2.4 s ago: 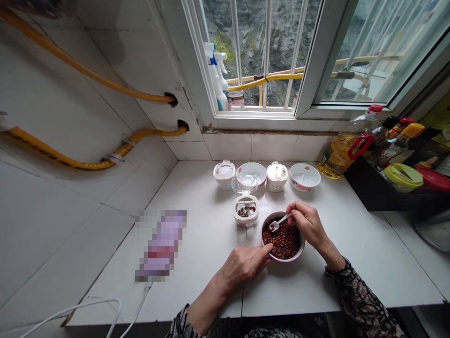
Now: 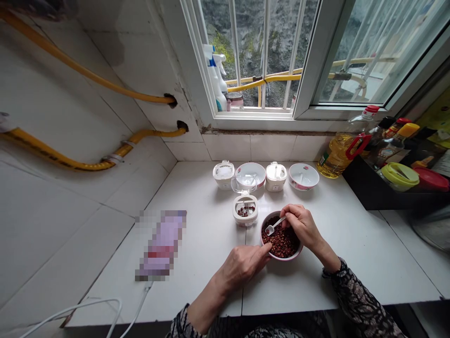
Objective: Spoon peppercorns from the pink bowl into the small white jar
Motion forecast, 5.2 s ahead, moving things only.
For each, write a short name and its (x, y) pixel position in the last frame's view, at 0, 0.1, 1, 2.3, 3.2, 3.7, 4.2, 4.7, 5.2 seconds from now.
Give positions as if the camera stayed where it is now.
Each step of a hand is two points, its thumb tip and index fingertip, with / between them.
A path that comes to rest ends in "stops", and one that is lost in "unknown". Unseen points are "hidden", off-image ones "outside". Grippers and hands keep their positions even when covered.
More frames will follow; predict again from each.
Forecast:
small white plastic spoon: (276, 224) (277, 224) (263, 208) (276, 212) (275, 221) (278, 220) (276, 224) (276, 225) (273, 207)
right hand: (287, 214)/(281, 219) (287, 213)/(282, 218) (278, 210)/(268, 212) (289, 202)/(285, 205) (283, 212)/(278, 218) (289, 209)/(283, 215) (286, 212)/(280, 218) (286, 212)/(281, 218) (288, 200)/(282, 203)

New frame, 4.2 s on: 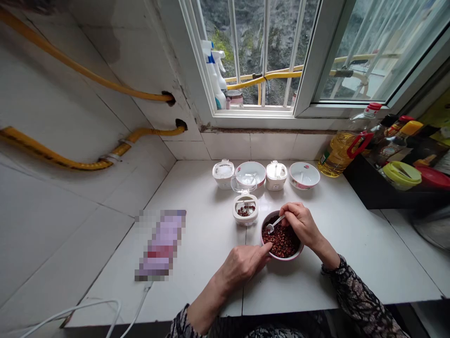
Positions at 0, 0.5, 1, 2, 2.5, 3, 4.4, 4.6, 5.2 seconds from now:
small white plastic spoon: (276, 223) (276, 224) (273, 206) (275, 222) (277, 221) (278, 213) (280, 221) stops
right hand: (286, 212)/(280, 218) (287, 211)/(281, 217) (288, 199)/(283, 202) (285, 212)/(279, 219) (288, 210)/(283, 216) (291, 202)/(287, 206) (290, 211)/(284, 216) stops

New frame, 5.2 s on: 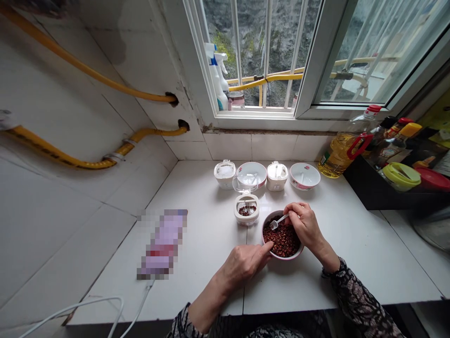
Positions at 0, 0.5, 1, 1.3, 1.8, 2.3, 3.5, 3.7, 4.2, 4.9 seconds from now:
small white plastic spoon: (280, 222) (281, 221) (258, 208) (282, 215) (281, 220) (281, 220) (281, 223) (281, 222) (282, 219) (282, 215)
right hand: (290, 211)/(283, 217) (292, 209)/(288, 213) (275, 210)/(265, 211) (293, 208)/(286, 213) (291, 211)/(285, 216) (291, 212)/(284, 217) (291, 213)/(285, 218) (291, 212)/(284, 218) (294, 207)/(289, 211) (292, 208)/(285, 212)

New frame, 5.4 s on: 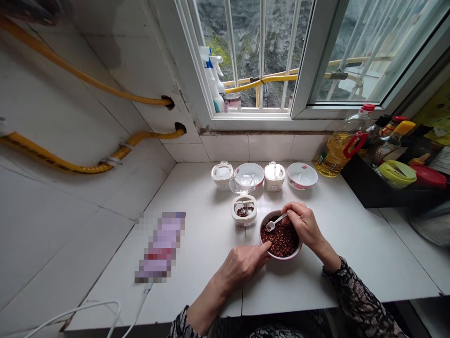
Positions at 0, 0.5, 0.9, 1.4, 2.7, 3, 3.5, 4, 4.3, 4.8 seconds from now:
small white plastic spoon: (277, 222) (276, 211) (255, 208) (274, 224) (260, 208) (276, 220) (277, 221) (275, 222) (277, 221) (268, 203)
right hand: (288, 210)/(282, 215) (288, 201)/(283, 205) (271, 210)/(260, 211) (283, 214)/(277, 220) (274, 209)/(265, 211) (283, 213)/(278, 219) (287, 210)/(281, 217) (284, 212)/(278, 218) (287, 211)/(283, 215) (283, 201)/(277, 203)

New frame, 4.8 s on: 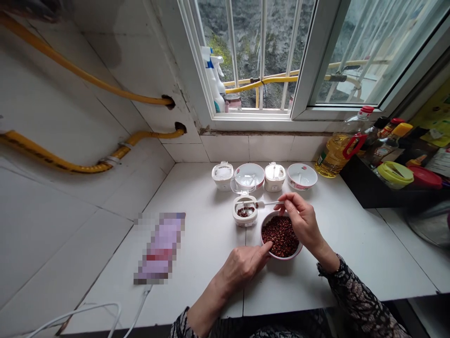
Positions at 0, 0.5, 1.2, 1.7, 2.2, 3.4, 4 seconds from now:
small white plastic spoon: (269, 203) (279, 216) (279, 220) (278, 221) (276, 223) (279, 217) (277, 222)
right hand: (284, 201)/(278, 203) (287, 211)/(281, 215) (289, 211)/(283, 217) (290, 211)/(284, 216) (287, 213)/(281, 218) stops

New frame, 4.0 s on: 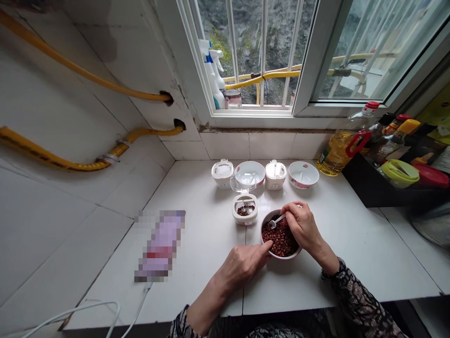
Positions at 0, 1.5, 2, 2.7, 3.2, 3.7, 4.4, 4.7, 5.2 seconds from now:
small white plastic spoon: (277, 221) (275, 223) (276, 222) (278, 219) (254, 209) (277, 219) (276, 222) (277, 221) (272, 202)
right hand: (288, 211)/(281, 217) (284, 213)/(278, 219) (286, 211)/(280, 217) (289, 208)/(285, 212) (271, 211)/(260, 211) (285, 212)/(279, 217) (286, 211)/(280, 216) (288, 209)/(282, 215) (288, 198)/(282, 200)

